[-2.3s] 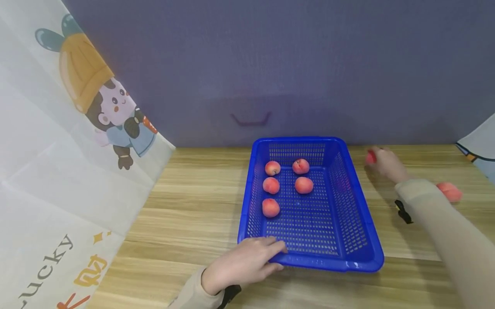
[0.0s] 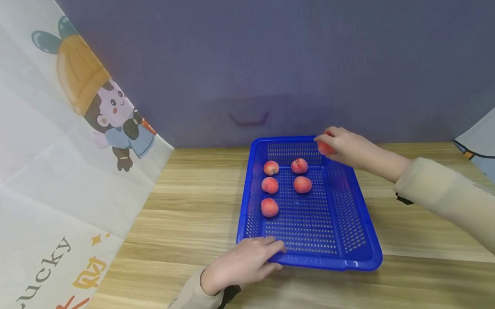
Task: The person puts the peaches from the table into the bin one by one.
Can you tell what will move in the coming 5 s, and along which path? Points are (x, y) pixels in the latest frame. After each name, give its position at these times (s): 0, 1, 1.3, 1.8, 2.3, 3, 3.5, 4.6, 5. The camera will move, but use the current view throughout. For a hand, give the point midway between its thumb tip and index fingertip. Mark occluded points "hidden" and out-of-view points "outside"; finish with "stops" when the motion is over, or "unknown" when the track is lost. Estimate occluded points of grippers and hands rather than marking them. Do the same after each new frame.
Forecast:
pink-red peach: (326, 148) (297, 189) (296, 197) (299, 206) (299, 209) (299, 211) (298, 212) (305, 209) (305, 209)
right hand: (325, 149) (300, 190) (298, 196) (297, 200) (297, 204) (296, 205) (296, 206) (290, 203) (292, 196)

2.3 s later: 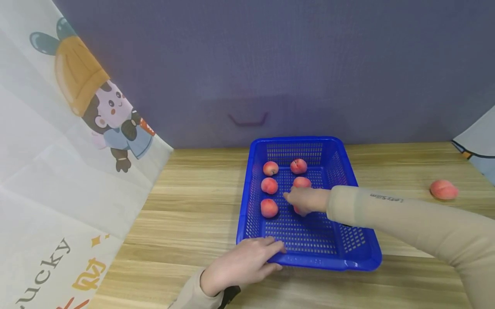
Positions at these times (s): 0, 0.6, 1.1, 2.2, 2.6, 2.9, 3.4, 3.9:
right hand: (297, 205) (296, 205) (296, 206) (290, 204) (292, 197) (298, 191) (308, 177) (339, 163)

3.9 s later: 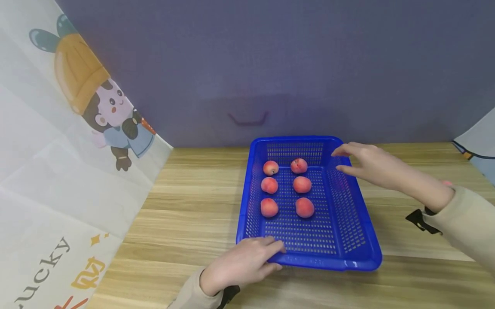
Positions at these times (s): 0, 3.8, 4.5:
pink-red peach: (448, 184) (441, 188) (440, 176)
right hand: (339, 162) (446, 188) (444, 177)

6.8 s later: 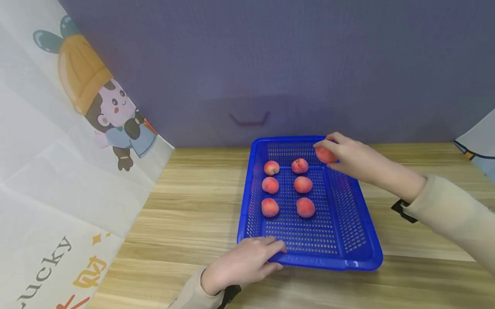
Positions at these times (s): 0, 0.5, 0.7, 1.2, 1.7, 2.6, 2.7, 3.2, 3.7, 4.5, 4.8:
pink-red peach: (326, 154) (294, 174) (287, 184) (275, 209) (270, 224) (268, 233) (267, 234) (267, 234) (268, 234) (275, 233) (275, 233)
right hand: (327, 157) (295, 178) (287, 187) (277, 212) (271, 227) unknown

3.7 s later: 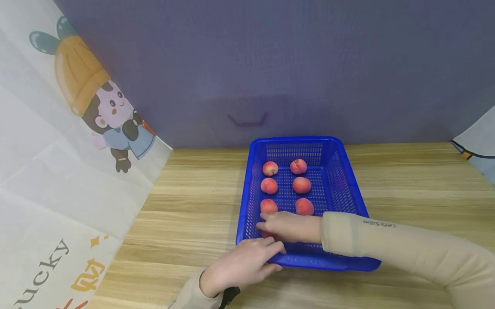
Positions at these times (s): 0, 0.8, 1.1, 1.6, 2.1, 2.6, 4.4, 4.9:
right hand: (268, 239) (276, 222) (282, 209) (301, 182) (335, 158) (362, 150) unknown

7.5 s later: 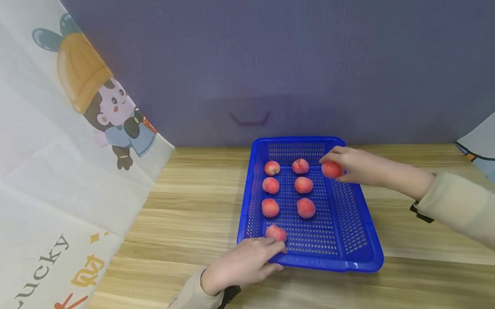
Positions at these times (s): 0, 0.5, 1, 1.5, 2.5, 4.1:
pink-red peach: (332, 169) (316, 185) (308, 208) (305, 224) (305, 239) (306, 242)
right hand: (333, 172) (318, 189) (311, 213) (307, 227) (300, 238) (303, 238)

